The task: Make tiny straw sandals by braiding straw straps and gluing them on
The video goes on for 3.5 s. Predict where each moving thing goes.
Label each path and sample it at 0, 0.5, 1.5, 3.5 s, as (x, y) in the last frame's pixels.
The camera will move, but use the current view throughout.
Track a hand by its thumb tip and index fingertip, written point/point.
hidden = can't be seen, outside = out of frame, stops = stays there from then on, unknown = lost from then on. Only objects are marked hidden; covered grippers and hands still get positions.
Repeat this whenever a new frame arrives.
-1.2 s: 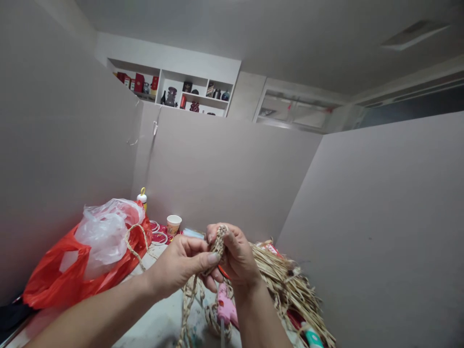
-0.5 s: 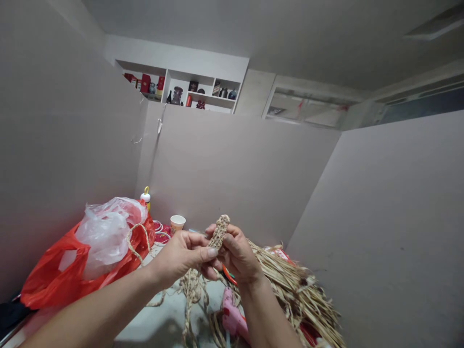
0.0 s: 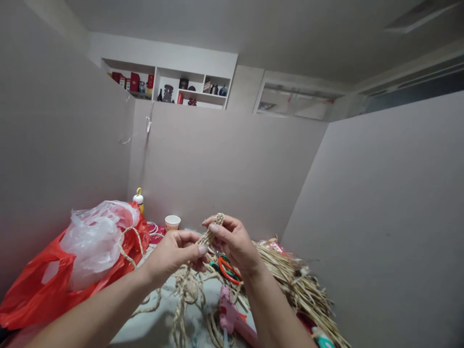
tiny woven straw sandal: (211, 232) (219, 243) (287, 265) (237, 298)
braided straw rope: (186, 288) (186, 288) (200, 291) (184, 322)
left hand: (210, 249)/(208, 252) (212, 256)/(214, 253) (194, 283)/(189, 255) (219, 259)/(221, 263)
right hand: (209, 226)/(205, 227) (220, 237)/(220, 238) (283, 252)/(284, 242) (237, 285)/(241, 264)

